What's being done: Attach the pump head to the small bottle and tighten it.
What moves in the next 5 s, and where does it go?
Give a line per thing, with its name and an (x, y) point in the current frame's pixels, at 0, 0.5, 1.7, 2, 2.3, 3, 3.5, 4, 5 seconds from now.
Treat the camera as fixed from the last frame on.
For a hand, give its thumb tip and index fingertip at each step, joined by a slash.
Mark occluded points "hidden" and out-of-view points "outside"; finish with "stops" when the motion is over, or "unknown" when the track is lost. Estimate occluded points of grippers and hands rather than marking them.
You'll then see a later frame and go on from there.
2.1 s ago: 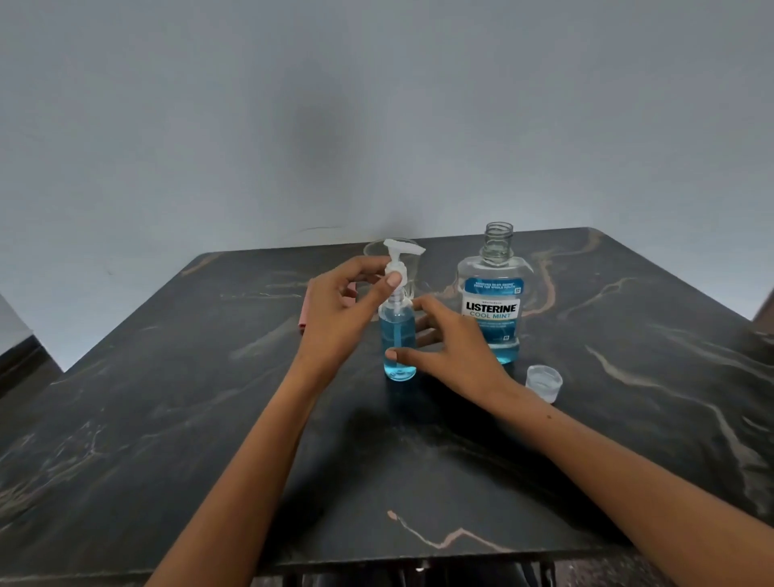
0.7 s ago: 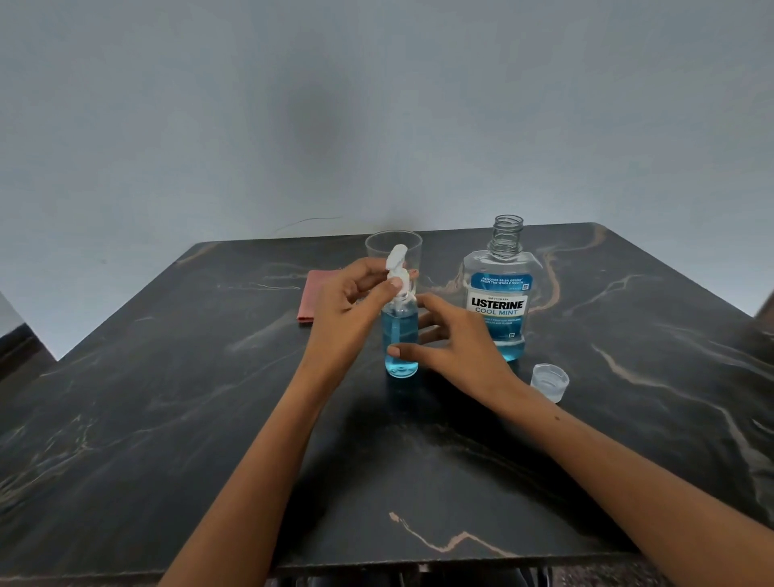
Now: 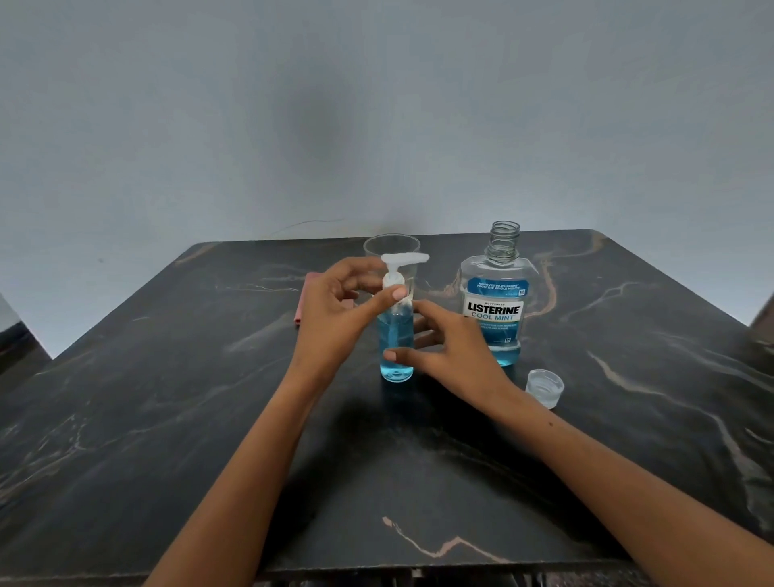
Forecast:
white pump head: (394, 270) (392, 269) (392, 271) (393, 271) (393, 272) (389, 265) (391, 272) (379, 275) (373, 279)
small clear bottle of blue liquid: (395, 341) (395, 340) (395, 340) (394, 342) (394, 342) (394, 340) (394, 342) (384, 343) (376, 347)
left hand: (402, 284)/(389, 262) (386, 283)/(387, 265) (409, 285)/(386, 268) (400, 297)/(389, 271) (400, 313)/(396, 288) (398, 319)/(393, 291) (397, 317)/(392, 292) (392, 318)/(381, 288) (388, 320)/(378, 299)
right hand: (382, 350)/(391, 304) (381, 350)/(391, 303) (379, 349)/(389, 304) (378, 351)/(388, 304) (403, 324)/(408, 271) (385, 288)/(382, 266) (385, 293)/(406, 250) (374, 298)/(389, 240) (370, 301)/(367, 257)

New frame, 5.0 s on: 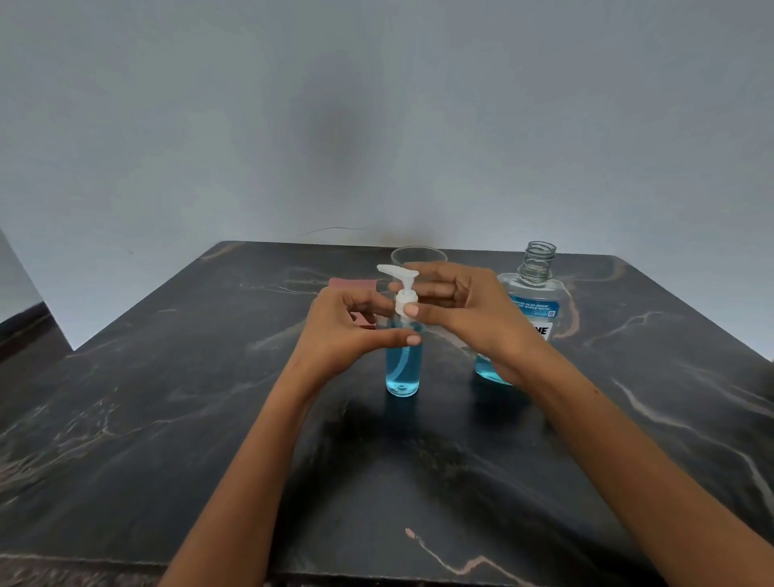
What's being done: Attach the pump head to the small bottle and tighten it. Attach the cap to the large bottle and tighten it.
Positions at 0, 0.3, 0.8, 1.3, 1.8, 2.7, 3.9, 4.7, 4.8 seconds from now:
translucent plastic cap: (577, 412) (577, 412) (577, 412) (577, 412) (579, 411) (593, 246) (547, 254) stops
left hand: (421, 331)/(410, 309) (421, 332)/(410, 307) (415, 338)/(385, 296) (533, 359)/(508, 316) (540, 306)/(506, 266) (536, 295)/(515, 272) stops
right hand: (404, 311)/(402, 267) (397, 312)/(408, 283) (400, 319)/(419, 273) (575, 394)/(589, 387) (556, 424)/(578, 398) (576, 267)/(584, 229) (539, 256)/(533, 229) (539, 264)/(532, 238) (541, 267)/(529, 235)

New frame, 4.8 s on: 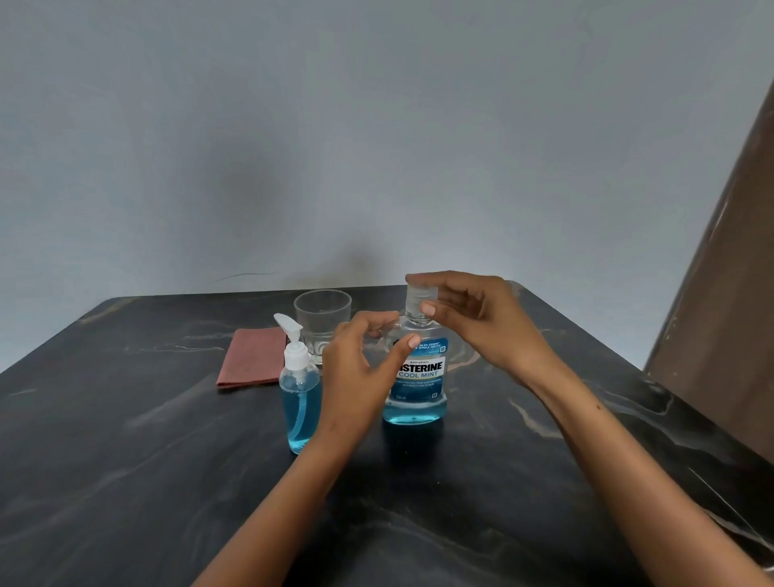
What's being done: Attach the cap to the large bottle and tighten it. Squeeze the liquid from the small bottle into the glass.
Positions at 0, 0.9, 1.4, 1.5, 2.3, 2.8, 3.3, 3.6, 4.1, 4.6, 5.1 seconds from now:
white pump head: (295, 344) (295, 344) (295, 344) (295, 344) (299, 337) (273, 332) (272, 333) (272, 334) (275, 342) (388, 369) (421, 352)
small clear bottle of blue liquid: (301, 408) (301, 408) (301, 408) (301, 408) (301, 408) (276, 398) (275, 399) (274, 399) (279, 413) (384, 449) (414, 424)
translucent plastic cap: (421, 300) (437, 300) (487, 295) stops
large Listerine bottle: (417, 363) (435, 372) (485, 366) (474, 359) stops
clear drinking glass: (323, 321) (323, 321) (323, 321) (323, 321) (323, 321) (323, 321) (327, 333) (346, 363) (350, 388) (344, 392) (344, 392)
left hand: (417, 335)/(400, 313) (432, 335)/(415, 321) (482, 330)/(455, 313) (473, 333)/(443, 305) (310, 404)/(308, 373) (294, 391)/(272, 368) (295, 394)/(275, 370) (295, 395)/(275, 370) (295, 411)/(274, 383) (388, 449)/(370, 419) (357, 418)/(310, 360)
right hand: (422, 308)/(409, 279) (457, 368)/(459, 352) (419, 438)/(416, 426) (412, 438)/(410, 427) (336, 365)/(354, 334) (307, 347)/(356, 309) (310, 350)/(353, 312) (328, 389)/(372, 331) (346, 422)/(391, 347) (363, 431)/(383, 386) (397, 403)/(433, 324)

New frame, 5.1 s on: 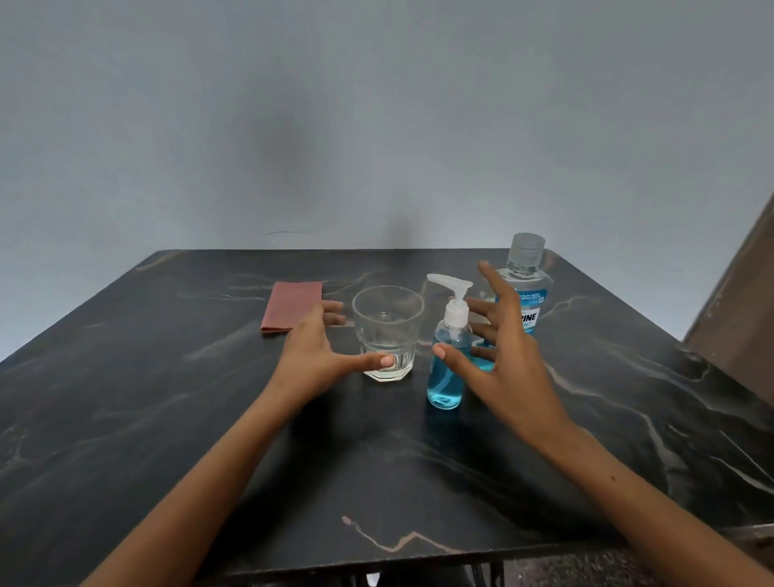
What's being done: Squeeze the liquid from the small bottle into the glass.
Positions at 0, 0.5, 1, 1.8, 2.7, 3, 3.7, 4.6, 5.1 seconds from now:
white pump head: (458, 301) (457, 300) (458, 295) (429, 309) (428, 303) (430, 304) (472, 306) (443, 278) (408, 241)
small clear bottle of blue liquid: (449, 366) (449, 364) (452, 361) (470, 370) (470, 366) (473, 367) (466, 373) (437, 338) (403, 294)
clear drinking glass: (388, 333) (389, 342) (386, 344) (385, 345) (385, 345) (385, 346) (387, 348) (373, 332) (358, 290)
left hand: (393, 360)/(348, 308) (401, 363)/(373, 307) (399, 368)/(372, 306) (397, 365)/(374, 306) (396, 367)/(373, 305) (396, 365)/(373, 305) (399, 367)/(373, 304) (387, 351)/(356, 297) (369, 302)/(341, 263)
right hand: (433, 347)/(472, 274) (424, 350)/(454, 260) (427, 363)/(445, 267) (436, 367)/(410, 295) (430, 361)/(401, 291) (431, 356)/(404, 293) (460, 336)/(456, 287) (411, 343)/(445, 252) (391, 296)/(422, 219)

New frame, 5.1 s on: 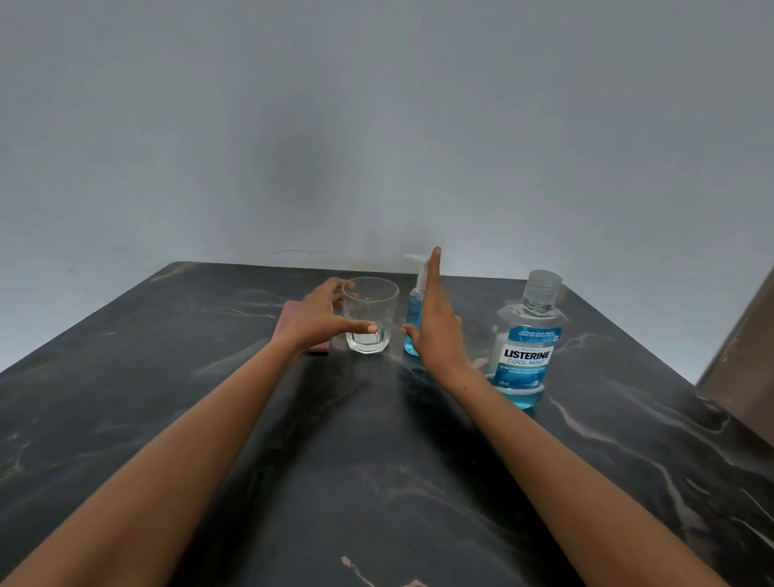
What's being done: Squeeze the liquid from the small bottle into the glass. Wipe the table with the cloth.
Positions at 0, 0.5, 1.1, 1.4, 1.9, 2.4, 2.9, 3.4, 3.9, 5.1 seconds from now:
translucent plastic cap: (542, 288) (542, 288) (542, 288) (542, 288) (525, 280) (484, 248) stops
large Listerine bottle: (526, 350) (526, 350) (526, 350) (526, 350) (512, 338) (476, 296) stops
folded pink cloth: (294, 324) (294, 324) (294, 324) (294, 324) (294, 324) (294, 324) (294, 324) (292, 326) (296, 313) (512, 403)
left hand: (379, 327)/(353, 286) (372, 323)/(355, 283) (356, 335)/(341, 307) (342, 346)/(332, 325) (335, 345)/(327, 329) (324, 343)/(317, 329) (310, 336)/(305, 322) (267, 327)/(263, 315) (276, 330)/(275, 321) (297, 446)/(303, 417)
right hand: (401, 323)/(438, 249) (397, 314)/(439, 253) (421, 404)/(431, 358) (495, 436)/(526, 398) (465, 376)/(544, 322) (441, 328)/(494, 303) (430, 333)/(494, 305) (281, 347)/(301, 308) (296, 323)/(286, 325) (493, 417)/(510, 389)

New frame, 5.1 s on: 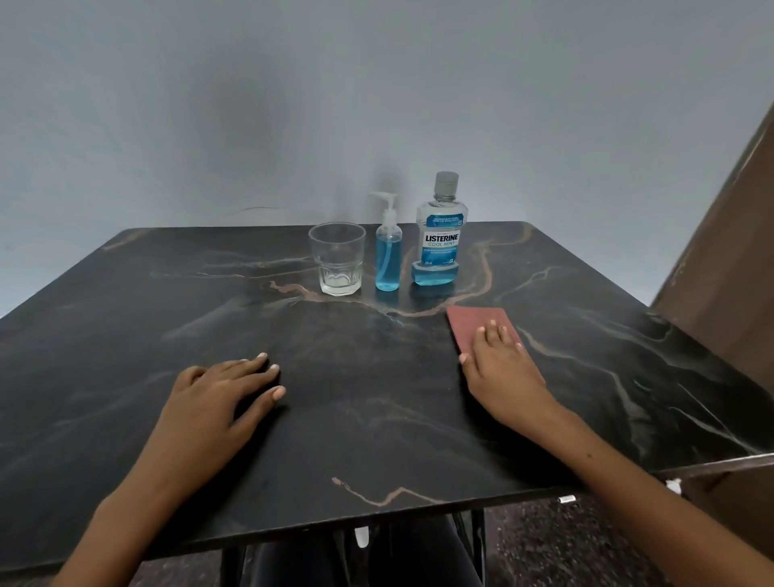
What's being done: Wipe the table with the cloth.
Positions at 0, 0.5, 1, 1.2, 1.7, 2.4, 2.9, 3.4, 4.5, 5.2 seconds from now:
folded pink cloth: (480, 329) (356, 366) (359, 321) (290, 343) (317, 442) (499, 364) (313, 333) (392, 434) (277, 306) (276, 288)
left hand: (280, 391)/(283, 366) (285, 380)/(284, 364) (279, 385)/(281, 364) (270, 378)/(264, 355) (265, 373)/(271, 366) (271, 381)/(274, 376) (257, 359)/(263, 366) (281, 342)/(282, 346) (273, 327)/(274, 299) (265, 310)/(272, 293)
right hand: (466, 349)/(480, 322) (376, 398)/(354, 363) (357, 342)/(350, 318) (288, 374)/(278, 348) (351, 464)/(317, 444) (516, 395)/(500, 367) (330, 348)/(315, 333) (428, 415)/(404, 426) (293, 330)/(286, 309) (285, 305)/(282, 287)

